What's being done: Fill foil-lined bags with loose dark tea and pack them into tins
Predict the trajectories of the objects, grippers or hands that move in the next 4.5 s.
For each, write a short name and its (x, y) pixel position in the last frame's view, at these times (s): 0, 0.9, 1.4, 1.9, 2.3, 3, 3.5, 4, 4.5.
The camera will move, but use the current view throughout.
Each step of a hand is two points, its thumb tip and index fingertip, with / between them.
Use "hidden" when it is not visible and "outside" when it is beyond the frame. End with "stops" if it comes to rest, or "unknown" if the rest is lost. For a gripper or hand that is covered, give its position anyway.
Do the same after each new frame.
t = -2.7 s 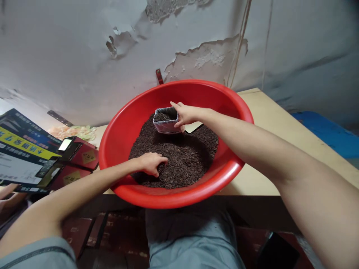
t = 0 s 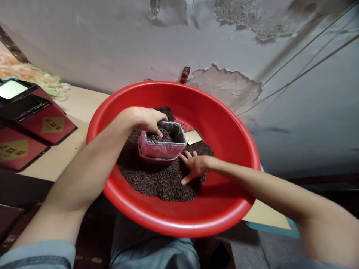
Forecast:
left hand: (162, 137)/(166, 125) (170, 122)/(170, 113) (167, 115)/(166, 117) (168, 121)/(167, 120) (170, 120)/(166, 119) stops
right hand: (185, 186)/(179, 152) (187, 156)/(188, 154) (160, 118)/(170, 116) (168, 120)/(165, 114) (176, 166)/(178, 151) (199, 107)/(195, 115) (205, 87)/(186, 102) (214, 104)/(198, 107) (174, 172)/(176, 161)

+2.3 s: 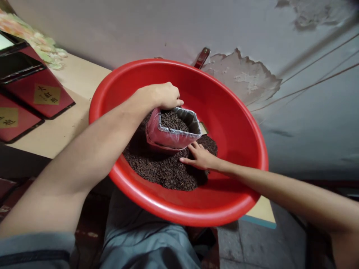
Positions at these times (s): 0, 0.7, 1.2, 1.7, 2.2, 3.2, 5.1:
left hand: (181, 104)/(176, 104) (181, 102)/(174, 103) (181, 103)/(173, 103) (181, 102)/(174, 104) (180, 102)/(174, 104) (179, 102)/(173, 104) (184, 113)/(200, 106)
right hand: (180, 155)/(183, 140) (223, 90)/(212, 102) (240, 62)/(207, 83) (248, 85)/(221, 90) (177, 160)/(179, 151) (235, 73)/(220, 93) (188, 132)/(193, 139)

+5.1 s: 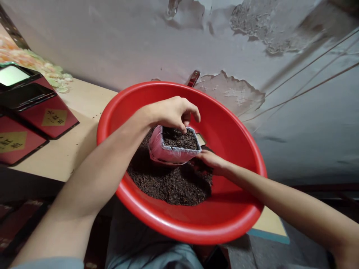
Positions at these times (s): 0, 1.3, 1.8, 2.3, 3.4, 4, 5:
left hand: (184, 130)/(197, 123) (176, 59)/(174, 96) unknown
right hand: (188, 147)/(193, 153) (185, 88)/(169, 97) (204, 93)/(198, 107) (193, 101)/(186, 116) (192, 153)/(194, 152) (220, 94)/(206, 107) (197, 102)/(192, 113)

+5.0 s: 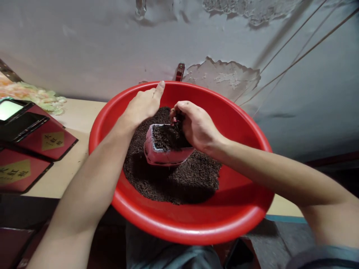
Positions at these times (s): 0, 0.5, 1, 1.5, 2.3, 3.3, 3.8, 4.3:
black tin lid with gold underside: hidden (197, 136) (193, 136) (189, 137) hidden (203, 102) (207, 99) (214, 91)
left hand: (162, 82)/(159, 98) (194, 124)/(182, 114) (209, 133)/(201, 118) (190, 136)/(180, 118) (198, 142)/(187, 117) (190, 113)/(173, 98) (193, 117)/(179, 102) (185, 119)/(169, 77)
right hand: (176, 98)/(176, 110) (194, 129)/(193, 123) unknown

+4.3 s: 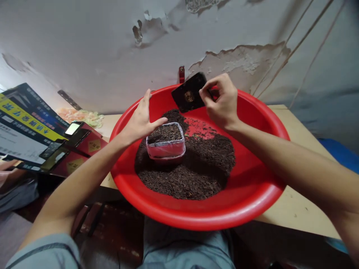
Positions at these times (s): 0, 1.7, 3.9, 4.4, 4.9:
translucent liner bag: (166, 139) (167, 142) (171, 126) (164, 130) (159, 131)
black tin lid with gold underside: (190, 93) (192, 136) (188, 147) (188, 147) hidden
left hand: (170, 121)/(155, 88) (148, 130)/(158, 149) (160, 127)/(159, 127) (158, 144)/(156, 127) (149, 158)/(158, 119)
right hand: (199, 92)/(200, 92) (193, 141)/(196, 131) (155, 137)/(161, 136) (163, 125)/(166, 124) (153, 126)/(143, 116)

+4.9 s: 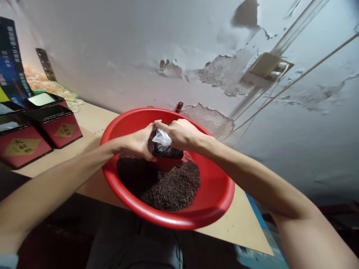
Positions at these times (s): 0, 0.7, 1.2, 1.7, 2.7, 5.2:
red tea tin: (167, 155) (193, 185) (208, 147) (189, 147) (170, 171) (165, 177)
translucent liner bag: (162, 140) (270, 107) (264, 86) (192, 132) (175, 161) hidden
right hand: (166, 135)/(157, 124) (213, 111)/(181, 121) (228, 80)/(218, 71) (191, 126)/(186, 116) (189, 161)/(181, 161) unknown

